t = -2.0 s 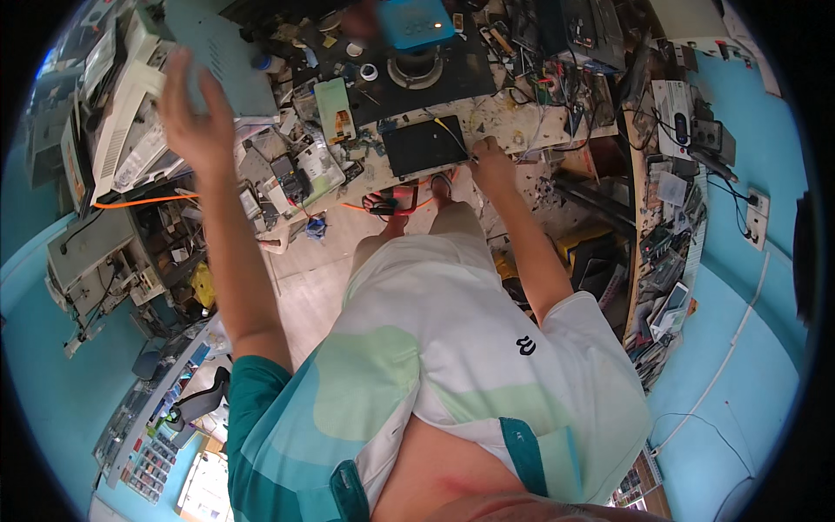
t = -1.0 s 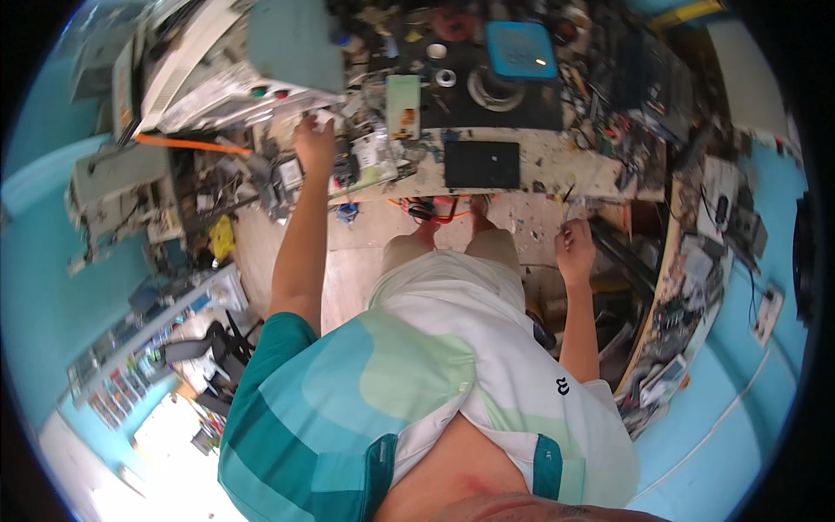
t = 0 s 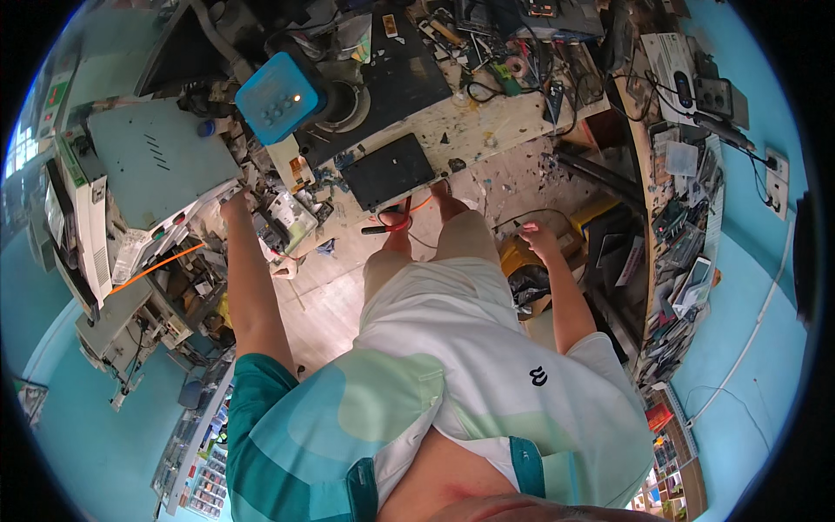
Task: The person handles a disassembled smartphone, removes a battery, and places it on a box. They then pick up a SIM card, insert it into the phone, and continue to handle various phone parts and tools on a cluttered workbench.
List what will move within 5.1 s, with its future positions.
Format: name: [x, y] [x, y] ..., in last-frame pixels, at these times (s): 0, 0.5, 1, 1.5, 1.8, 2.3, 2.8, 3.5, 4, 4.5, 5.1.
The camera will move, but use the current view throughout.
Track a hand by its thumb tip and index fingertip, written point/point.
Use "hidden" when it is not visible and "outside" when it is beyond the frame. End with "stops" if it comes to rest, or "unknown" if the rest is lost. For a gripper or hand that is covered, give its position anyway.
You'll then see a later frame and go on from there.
left hand: [247, 185]/[242, 197] [241, 189]/[238, 198] [248, 212]/[248, 209] [306, 291]/[309, 291] [423, 325]/[427, 326] [393, 349]/[397, 345] [392, 370]/[396, 364] [371, 385]/[372, 381] [361, 416]/[362, 412] [353, 408]/[352, 407] [355, 422]/[355, 418]
right hand: [518, 231]/[522, 226] [520, 227]/[523, 225] [515, 204]/[516, 200] [491, 187]/[496, 189] [439, 196]/[451, 195] [329, 270]/[338, 268] [316, 265]/[315, 256] [264, 341]/[266, 338] [273, 367]/[275, 363] [276, 470]/[280, 469] [291, 514]/[291, 517]

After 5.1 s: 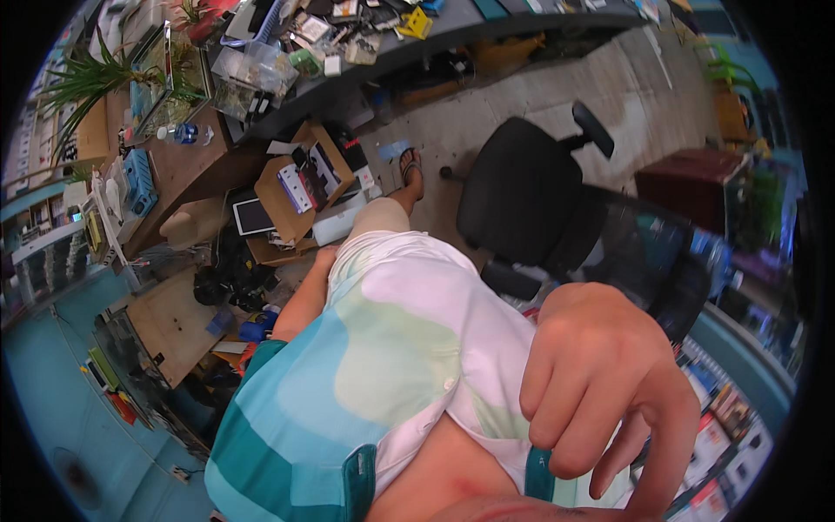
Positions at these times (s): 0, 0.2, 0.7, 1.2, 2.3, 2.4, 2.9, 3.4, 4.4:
opened phone with white battery: [313, 29] [313, 29] [313, 29] [313, 29] [310, 26] [310, 24] [319, 23] [259, 12] [260, 21]
left hand: [341, 242]/[344, 246] [353, 182]/[355, 185] [403, 97]/[407, 102] [397, 23]/[398, 24] [331, 25]/[282, 35] [331, 23]/[280, 35] [335, 19]/[292, 37] [271, 17]/[245, 14] [280, 8]/[286, 12]

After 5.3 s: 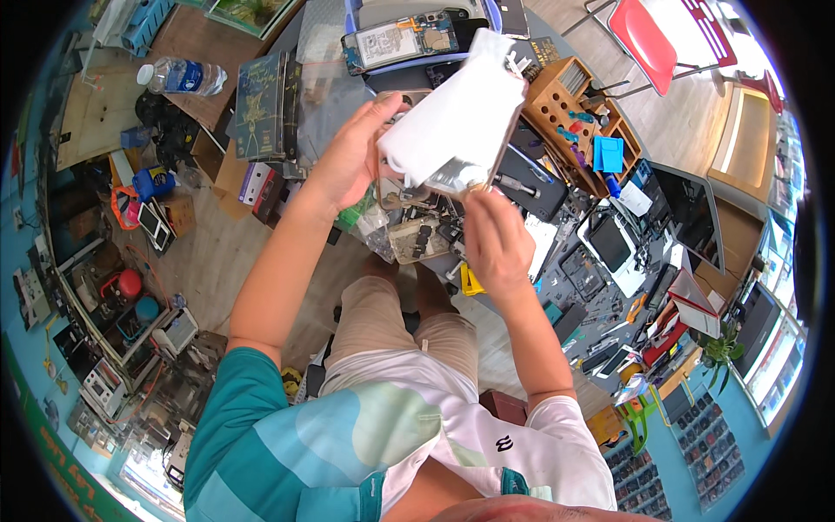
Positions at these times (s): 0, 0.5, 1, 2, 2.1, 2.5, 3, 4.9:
clear phone case with white ring: [437, 167] [249, 251] [208, 221] hidden hidden hidden hidden [295, 171]
white paper sleeves: [451, 115] [210, 210] [190, 193] hidden hidden hidden hidden hidden
thin black sheet: hidden hidden hidden [471, 78] [471, 78] [471, 74] [446, 95] [329, 212]
left hand: [390, 100]/[411, 109] [217, 220]/[216, 202] [194, 197]/[189, 195] [368, 241]/[364, 239] [402, 147]/[400, 133] [448, 99]/[447, 80] [389, 89]/[389, 91] [319, 235]/[322, 232]
right hand: [472, 213]/[476, 199] [382, 294]/[358, 280] [405, 291]/[386, 273] [457, 232]/[465, 209] [456, 235]/[463, 211] [467, 245]/[477, 225] [466, 249]/[474, 229] [428, 288]/[419, 273]

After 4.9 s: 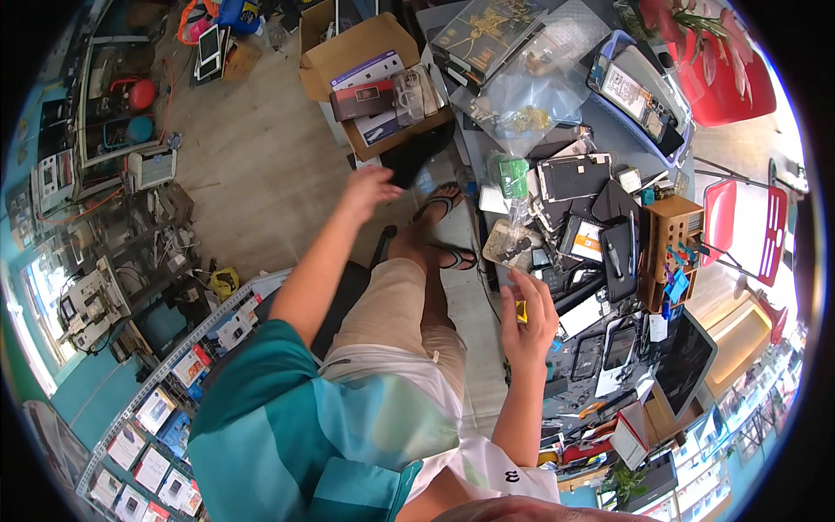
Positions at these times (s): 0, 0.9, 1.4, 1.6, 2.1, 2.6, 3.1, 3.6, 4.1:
black phone screen with metal-edged back: [574, 177] [574, 177] [559, 170] [567, 175] [617, 234] [612, 226] [596, 235] [556, 60] [545, 64]
left hand: [387, 167]/[389, 167] [405, 244]/[407, 242] [473, 277]/[477, 271] [473, 280]/[478, 273] [538, 245]/[545, 242] [561, 235]/[567, 235] [554, 251]/[562, 242] [513, 79]/[539, 65] [500, 95]/[524, 82]
right hand: [507, 290]/[515, 273] [593, 217]/[610, 206] [596, 157]/[610, 146] [607, 171]/[610, 160] [652, 280]/[660, 282] [645, 283]/[671, 256] [634, 264]/[656, 245] [611, 242]/[625, 229] [567, 231]/[589, 216]

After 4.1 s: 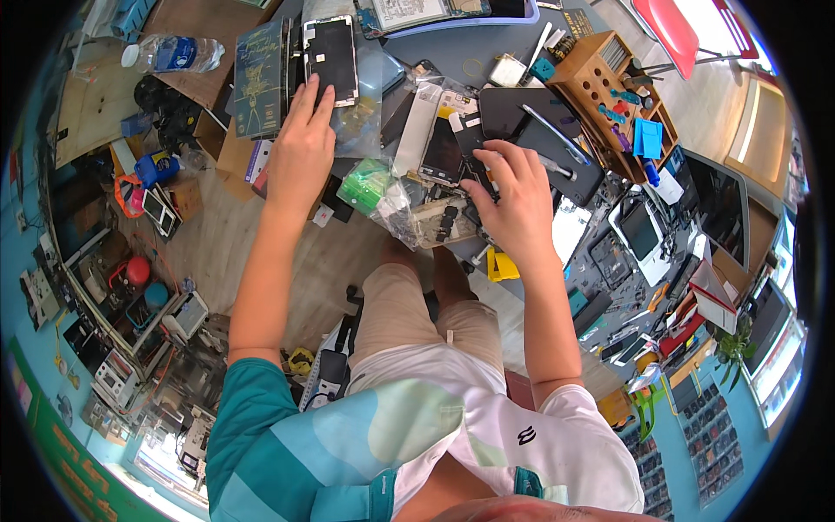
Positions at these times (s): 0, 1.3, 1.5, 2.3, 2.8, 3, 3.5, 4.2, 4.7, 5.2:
black phone screen with metal-edged back: [331, 60] [364, 61] [364, 61] [364, 61] [364, 61] [364, 61] hidden hidden hidden hidden
black glossy phone screen: [513, 111] [521, 105] [519, 107] [484, 95] [355, 57] [303, 63] [321, 66] [335, 69] stops
black phone with screwdriver and tweezers on top: [561, 159] [596, 182] [601, 183] [591, 187] [595, 188] [585, 179] [464, 115] [431, 78] [435, 83] [435, 83]
opened phone with orange-labelled battery: [506, 169] [506, 169] [506, 169] [506, 169] [506, 169] [506, 169] [506, 169] [506, 169] [526, 166] [496, 144]
left hand: [323, 122]/[330, 92] [504, 107]/[490, 68] [505, 109]/[487, 85] [459, 80]/[450, 71] [310, 61]/[308, 56] [280, 85]/[272, 76] [329, 101]/[289, 68] [349, 109]/[311, 74] [515, 198]/[520, 136] [482, 173]/[483, 105]
right hand: [475, 184]/[485, 154] [557, 200]/[590, 158] [560, 206]/[592, 164] [553, 219]/[573, 178] [571, 225]/[592, 189] [564, 216]/[585, 180] [442, 157]/[467, 124] [393, 112]/[430, 103] [505, 211]/[513, 200] [508, 210]/[516, 195]

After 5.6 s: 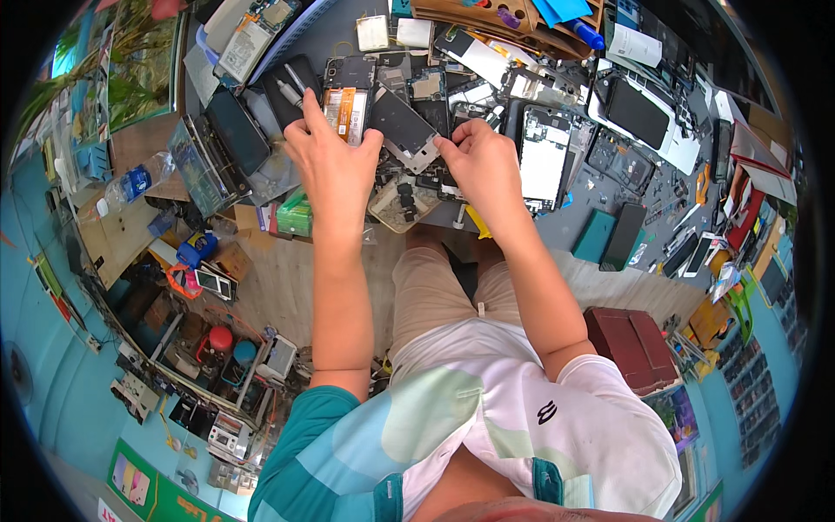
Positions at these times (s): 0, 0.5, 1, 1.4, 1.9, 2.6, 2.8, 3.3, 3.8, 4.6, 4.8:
opened phone with orange-labelled battery: [347, 107] [344, 105] [324, 132] [329, 111] [336, 85] [336, 85] [336, 85] [336, 85] [336, 85] [336, 85] hidden
dark grey phone display panel: [404, 129] [391, 127] [397, 99] [376, 92] [360, 110] [387, 110] [387, 110] [387, 110] [387, 110] hidden hidden
black phone chassis: [432, 111] [423, 118] [484, 145] [513, 143] [429, 131] [412, 123] stops
phone assembly with silver backplate in dark case: [541, 157] [541, 157] [541, 157] [541, 157] [541, 157] [541, 157] [541, 157] [530, 154] [517, 160] [415, 121] [360, 109]
blue phone housing with black battery: hidden hidden hidden hidden [578, 153] [578, 153] [578, 153] [571, 157] [555, 157] [569, 160] [570, 155]
left hand: [365, 134]/[305, 95] [368, 123]/[312, 90] [419, 118]/[363, 62] [397, 112]/[350, 58] [377, 113]/[328, 66] [397, 115]/[342, 66] [423, 120]/[386, 80] [517, 173]/[483, 127] [505, 165]/[474, 136] [411, 134]/[379, 101] [363, 116]/[317, 95]
right hand: [442, 142]/[458, 142] [416, 162]/[431, 159] [495, 164]/[504, 162] [525, 162]/[533, 161] [440, 151]/[450, 148] [457, 170]/[467, 155] [556, 181]/[586, 167] [539, 181]/[581, 164] [552, 172]/[561, 158] [592, 169]/[585, 153] [593, 164]/[586, 147]

